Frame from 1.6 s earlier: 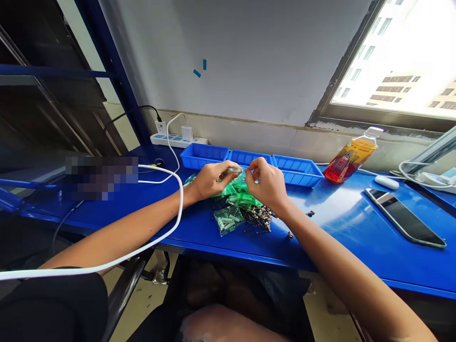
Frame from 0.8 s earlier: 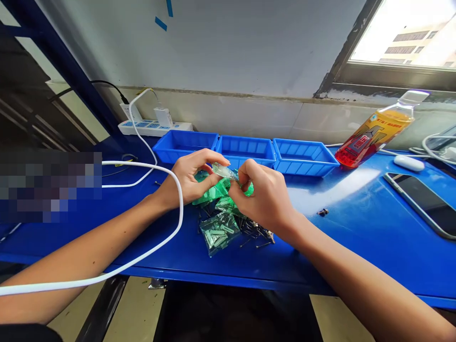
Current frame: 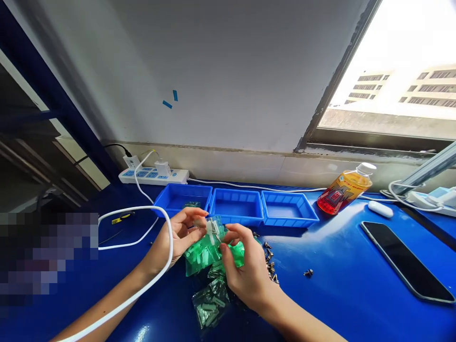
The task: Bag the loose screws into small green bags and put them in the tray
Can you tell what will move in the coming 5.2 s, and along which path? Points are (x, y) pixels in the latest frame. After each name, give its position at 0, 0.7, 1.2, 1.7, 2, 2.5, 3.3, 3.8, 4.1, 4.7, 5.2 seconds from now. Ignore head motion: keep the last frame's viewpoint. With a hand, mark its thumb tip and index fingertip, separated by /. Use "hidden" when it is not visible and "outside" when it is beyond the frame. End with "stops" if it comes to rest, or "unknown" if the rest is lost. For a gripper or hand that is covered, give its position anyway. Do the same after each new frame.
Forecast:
small green bag of screws: (214, 230) (211, 229) (193, 209) (181, 204) stops
small green bag of screws: hidden hidden hidden hidden hidden hidden hidden hidden (234, 231) (235, 234) (234, 259)
left hand: (209, 228)/(205, 218) (205, 231)/(199, 228) (195, 210)/(198, 205) (211, 217)/(215, 202) (215, 213)/(213, 191) (217, 216)/(219, 193) (212, 222)/(216, 204) (220, 229)/(226, 223) (227, 243)/(231, 222) (227, 239)/(226, 240) (230, 257)/(230, 260)
right hand: (229, 245)/(226, 230) (235, 240)/(222, 246) (242, 233)/(235, 233) (260, 210)/(258, 208) (256, 212)/(259, 201) (252, 218)/(255, 207) (253, 220)/(252, 214) (250, 236)/(249, 241) (244, 231)/(240, 233) (239, 242)/(239, 229) (247, 260)/(239, 257)

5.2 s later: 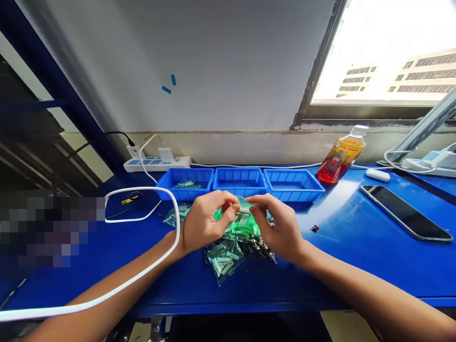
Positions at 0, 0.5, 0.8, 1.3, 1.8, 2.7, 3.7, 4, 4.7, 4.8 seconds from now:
small green bag of screws: (242, 208) (245, 208) (239, 208) (225, 201) (244, 209) (242, 207) (242, 212) (244, 210) (241, 197) (244, 191)
left hand: (238, 206)/(239, 212) (238, 206)/(238, 210) (231, 198)/(228, 209) (214, 190)/(212, 194) (234, 210)/(232, 214) (229, 204)/(231, 209) (235, 206)/(237, 208) (238, 209)/(240, 206) (236, 213)/(244, 217) (234, 207)/(242, 206)
right hand: (254, 207)/(247, 205) (251, 203)/(256, 215) (249, 206)/(255, 221) (247, 209)/(247, 219) (252, 207)/(255, 217) (254, 205)/(255, 197) (254, 203)/(254, 207) (253, 204)/(257, 207) (254, 200)/(252, 204) (259, 197)/(257, 200)

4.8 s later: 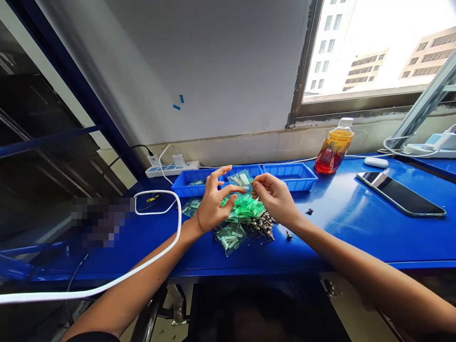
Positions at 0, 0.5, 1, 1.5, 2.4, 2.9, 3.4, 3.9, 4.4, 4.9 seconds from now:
small green bag of screws: (241, 180) (236, 189) (242, 184) (225, 170) (236, 180) hidden hidden hidden hidden hidden
small green bag of screws: (231, 237) (231, 237) (231, 237) (231, 237) (228, 242) (227, 243) (224, 230) (243, 190) stops
left hand: (235, 195)/(241, 194) (237, 189)/(232, 186) (245, 204)/(242, 200) (225, 181)/(229, 178) (233, 174)/(233, 178) unknown
right hand: (253, 183)/(252, 187) (244, 193)/(241, 200) (249, 186)/(248, 195) (252, 187)/(247, 188) (229, 253)/(226, 251) (231, 256)/(227, 249) (231, 231)/(219, 232) (248, 189)/(249, 185) (245, 192)/(246, 190) (246, 192)/(248, 199)

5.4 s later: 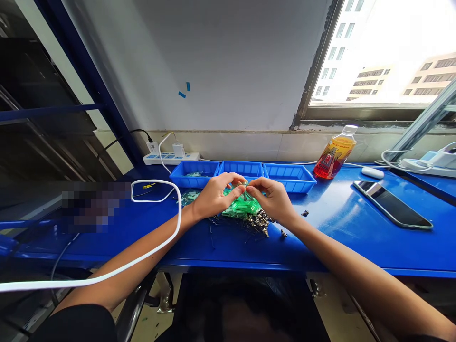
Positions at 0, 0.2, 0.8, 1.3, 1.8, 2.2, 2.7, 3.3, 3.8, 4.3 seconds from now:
small green bag of screws: (243, 191) (242, 196) (242, 196) (243, 197) (243, 200) stops
left hand: (245, 188)/(245, 185) (244, 185)/(242, 192) stops

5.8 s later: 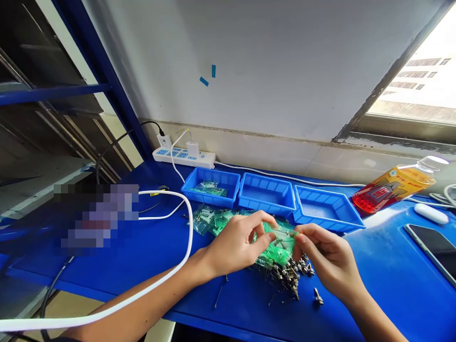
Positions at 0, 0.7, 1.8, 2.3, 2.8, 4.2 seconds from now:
small green bag of screws: (282, 237) (280, 235) (285, 231) (263, 220) (275, 226) (211, 188)
left hand: (274, 236)/(277, 232) (266, 233)/(277, 236) (278, 272)/(281, 279) (262, 220)/(267, 223) (259, 233)/(284, 229) (250, 226)/(261, 231)
right hand: (295, 235)/(288, 241) (293, 230)/(288, 220) (300, 225)/(298, 227) (279, 231)/(273, 224) (289, 231)/(278, 227) (246, 298)/(231, 296)

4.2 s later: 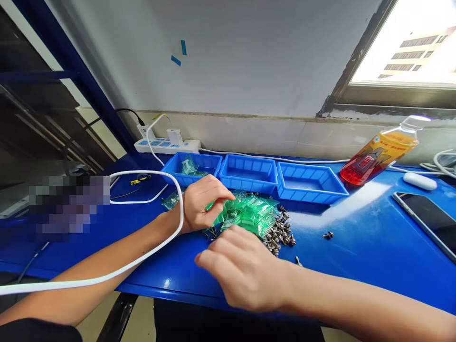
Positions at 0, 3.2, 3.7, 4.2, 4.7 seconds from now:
thin dark screw: hidden hidden (275, 190) (264, 200) (262, 200)
right hand: (212, 263)/(202, 265) (244, 240)/(240, 243) (283, 188)/(280, 195) (269, 199)/(266, 204) (268, 202)/(263, 201)

